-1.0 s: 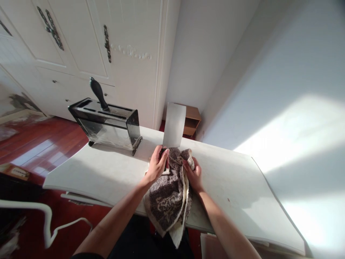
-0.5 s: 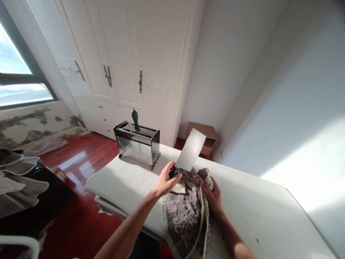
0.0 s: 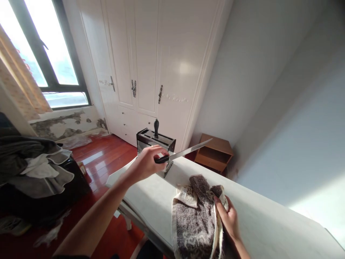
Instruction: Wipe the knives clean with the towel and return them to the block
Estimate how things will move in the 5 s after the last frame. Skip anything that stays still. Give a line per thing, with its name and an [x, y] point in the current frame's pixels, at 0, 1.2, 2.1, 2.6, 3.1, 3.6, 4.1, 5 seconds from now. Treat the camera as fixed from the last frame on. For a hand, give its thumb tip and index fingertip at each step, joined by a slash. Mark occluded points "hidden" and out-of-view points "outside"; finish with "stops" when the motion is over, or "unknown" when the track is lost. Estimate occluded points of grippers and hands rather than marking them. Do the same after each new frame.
cleaver with black handle: [182, 153] [147, 137] [151, 121] [158, 117] [159, 119] [160, 121] [162, 129] [164, 135]
left hand: [167, 163]/[169, 159] [155, 101]/[151, 99] [159, 82]/[158, 85] [170, 78]/[170, 79] [175, 86]/[174, 86] [174, 91]/[173, 91] [176, 102]/[172, 106] [169, 122]/[168, 129]

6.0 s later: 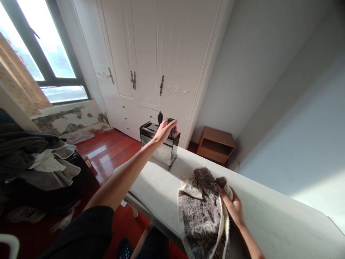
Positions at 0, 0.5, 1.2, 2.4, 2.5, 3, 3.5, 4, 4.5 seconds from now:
honing steel with black handle: [160, 118] [160, 118] [160, 122] [157, 95] [156, 89] [174, 120] [208, 159] [222, 178] [239, 187]
brown patterned towel: [203, 213] [203, 213] [203, 209] [202, 206] [203, 207] [203, 212] [201, 212] [213, 212] [222, 215]
left hand: [178, 121]/[176, 127] [163, 119]/[162, 116] [163, 122]/[162, 116] [160, 76]/[158, 65] [158, 67]/[156, 57] [184, 90]/[179, 83] [194, 141]/[190, 143] [201, 166]/[198, 177] [217, 173]/[217, 183]
right hand: [220, 188]/[219, 185] [220, 188]/[219, 185] [220, 190]/[219, 186] [219, 190]/[219, 185] [219, 190]/[219, 186] [219, 189]/[218, 185] [227, 187]/[223, 185] [245, 188]/[230, 187] [252, 184]/[235, 177]

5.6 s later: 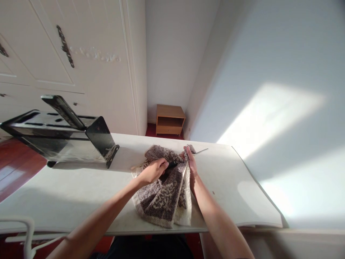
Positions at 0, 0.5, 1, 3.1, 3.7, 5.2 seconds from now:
honing steel with black handle: [183, 158] [174, 159] [172, 155] [181, 156] [179, 156] [178, 153]
brown patterned towel: [164, 189] [170, 179] [175, 175] [168, 188] [168, 188] hidden
left hand: [169, 164]/[165, 170] [164, 158]/[159, 165] [158, 153]/[156, 151] [163, 162]/[163, 160] [163, 159]/[160, 165] [159, 157]/[160, 155]
right hand: [189, 146]/[185, 150] [199, 144]/[195, 147] [205, 144]/[199, 147] [179, 156]/[173, 157] [176, 156]/[169, 155] unknown

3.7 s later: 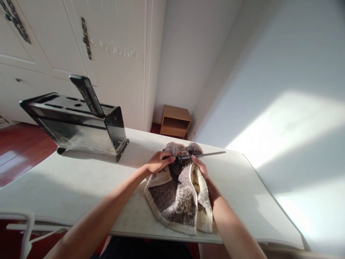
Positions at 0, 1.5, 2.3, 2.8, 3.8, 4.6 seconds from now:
honing steel with black handle: [192, 156] [190, 154] [192, 155] [191, 155] [186, 146] [196, 160]
left hand: [176, 157]/[172, 164] [170, 156]/[170, 154] [171, 157]/[173, 155] [169, 157]/[171, 155] [168, 153]/[168, 150] [174, 159]/[175, 156]

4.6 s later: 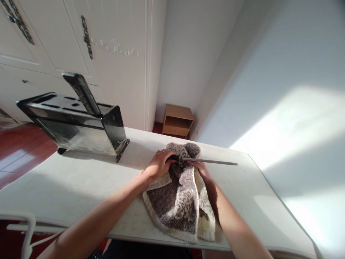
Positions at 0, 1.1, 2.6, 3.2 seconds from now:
honing steel with black handle: [198, 160] [198, 154] stops
brown patterned towel: [181, 194] [180, 200] stops

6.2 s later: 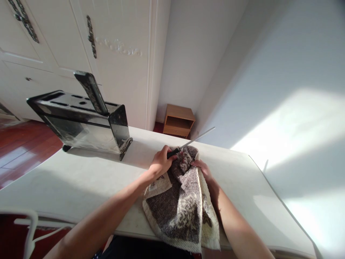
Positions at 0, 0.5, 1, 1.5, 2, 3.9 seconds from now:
honing steel with black handle: [189, 142] [188, 131] [194, 133] [197, 137] [207, 144] [202, 160]
brown patterned towel: [183, 201] [183, 195] [184, 195] [181, 194] [182, 196] hidden
left hand: [175, 156]/[171, 154] [176, 151]/[174, 150] [180, 156]/[179, 153] [179, 160]/[183, 154] [179, 168]/[182, 156] [176, 153]/[176, 157]
right hand: [192, 163]/[190, 163] [201, 149]/[195, 153] [199, 151]/[199, 154] [187, 162]/[187, 155] [187, 160]/[186, 156] unknown

